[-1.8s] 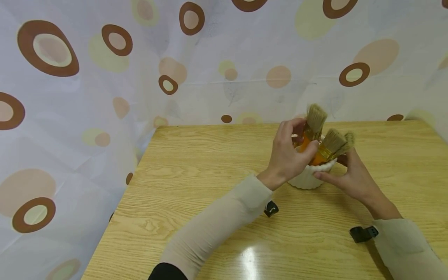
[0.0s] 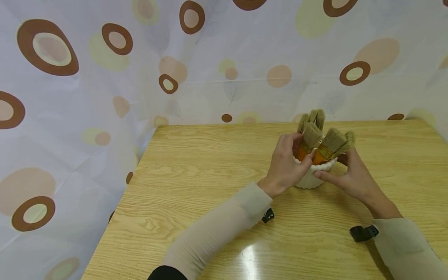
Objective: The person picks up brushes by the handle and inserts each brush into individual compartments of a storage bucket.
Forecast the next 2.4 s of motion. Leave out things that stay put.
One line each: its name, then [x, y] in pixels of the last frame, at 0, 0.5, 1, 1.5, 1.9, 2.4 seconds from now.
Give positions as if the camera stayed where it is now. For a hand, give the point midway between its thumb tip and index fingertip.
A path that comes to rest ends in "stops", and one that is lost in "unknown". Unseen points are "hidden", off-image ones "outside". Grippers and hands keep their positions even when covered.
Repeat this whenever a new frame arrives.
left hand: [308, 145] [306, 147] [308, 150] [307, 152] [304, 154] [293, 157]

